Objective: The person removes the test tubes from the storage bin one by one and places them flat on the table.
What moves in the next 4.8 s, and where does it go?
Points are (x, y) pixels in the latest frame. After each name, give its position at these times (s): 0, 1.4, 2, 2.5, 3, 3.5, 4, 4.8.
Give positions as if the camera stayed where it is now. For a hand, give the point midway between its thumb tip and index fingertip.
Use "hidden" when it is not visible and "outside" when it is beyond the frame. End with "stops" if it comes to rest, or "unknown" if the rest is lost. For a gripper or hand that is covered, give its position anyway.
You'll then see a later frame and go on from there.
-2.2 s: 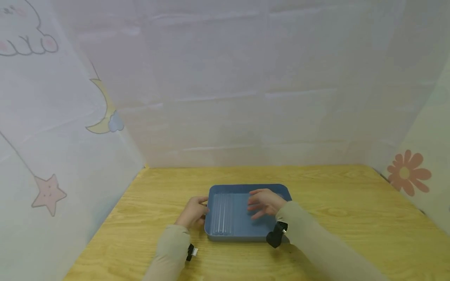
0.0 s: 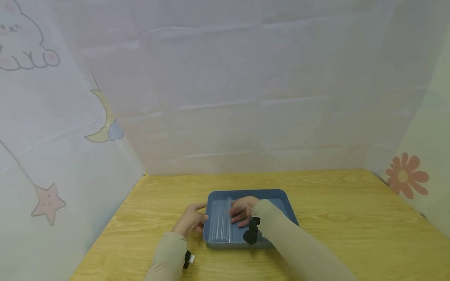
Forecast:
clear test tube: (229, 221) (254, 209) (264, 207) (275, 205) (283, 205) (292, 205) (300, 205) (308, 207)
right hand: (235, 210) (257, 191) (266, 191) (275, 189) (284, 189) (291, 188) (297, 188) (307, 193)

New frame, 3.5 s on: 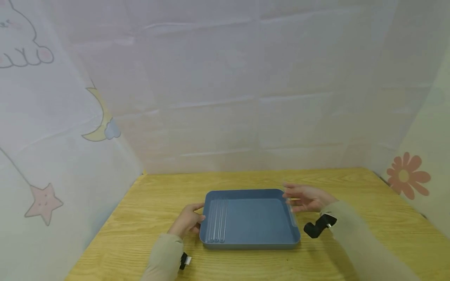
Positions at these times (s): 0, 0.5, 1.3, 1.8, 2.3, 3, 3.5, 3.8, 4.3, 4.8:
clear test tube: (289, 205) (297, 205) (306, 207) (307, 216) (306, 216) (304, 215) (307, 216) (305, 216) stops
right hand: (289, 188) (294, 188) (305, 193) (307, 199) (307, 201) (304, 205) stops

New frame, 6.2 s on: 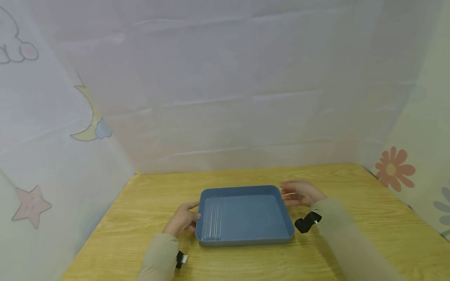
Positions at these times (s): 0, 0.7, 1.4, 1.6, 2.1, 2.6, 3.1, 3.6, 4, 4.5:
right hand: (286, 185) (262, 188) (251, 192) (247, 192) (240, 195) (235, 197) (231, 202) (227, 203) (224, 206) (219, 209)

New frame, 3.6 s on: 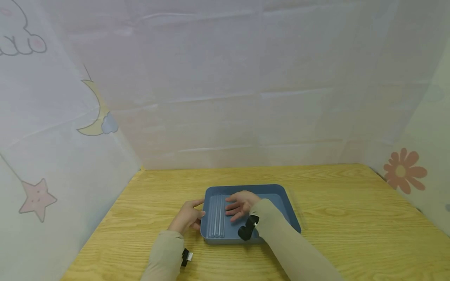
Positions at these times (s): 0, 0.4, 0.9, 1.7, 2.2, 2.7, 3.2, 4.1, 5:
clear test tube: (223, 217) (223, 217) (221, 215) (229, 209) (237, 207) (246, 207) (254, 206) (269, 204) (284, 205)
right hand: (233, 201) (229, 204) (224, 208) (232, 197) (239, 192) (247, 191) (256, 188) (270, 187) (284, 186)

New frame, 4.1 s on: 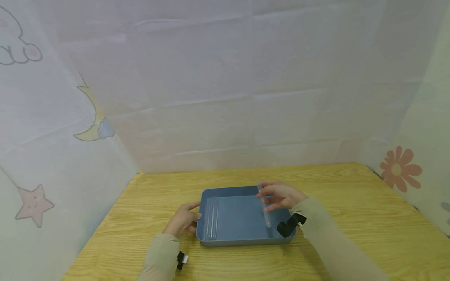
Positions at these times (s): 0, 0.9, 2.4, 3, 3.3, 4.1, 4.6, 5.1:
clear test tube: (264, 205) (279, 206) (296, 206) (306, 205) (309, 208) (310, 212) stops
right hand: (265, 188) (279, 186) (296, 190) (306, 191) (309, 193) (312, 197) (310, 198) (308, 197)

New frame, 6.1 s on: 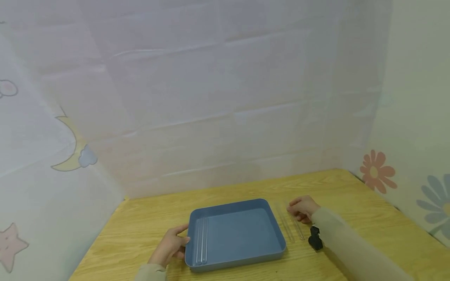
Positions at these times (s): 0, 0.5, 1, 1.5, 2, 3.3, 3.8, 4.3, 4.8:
right hand: (294, 208) (297, 206) (302, 201) (289, 197) (274, 198) (244, 207) (238, 211) (230, 214) (221, 221)

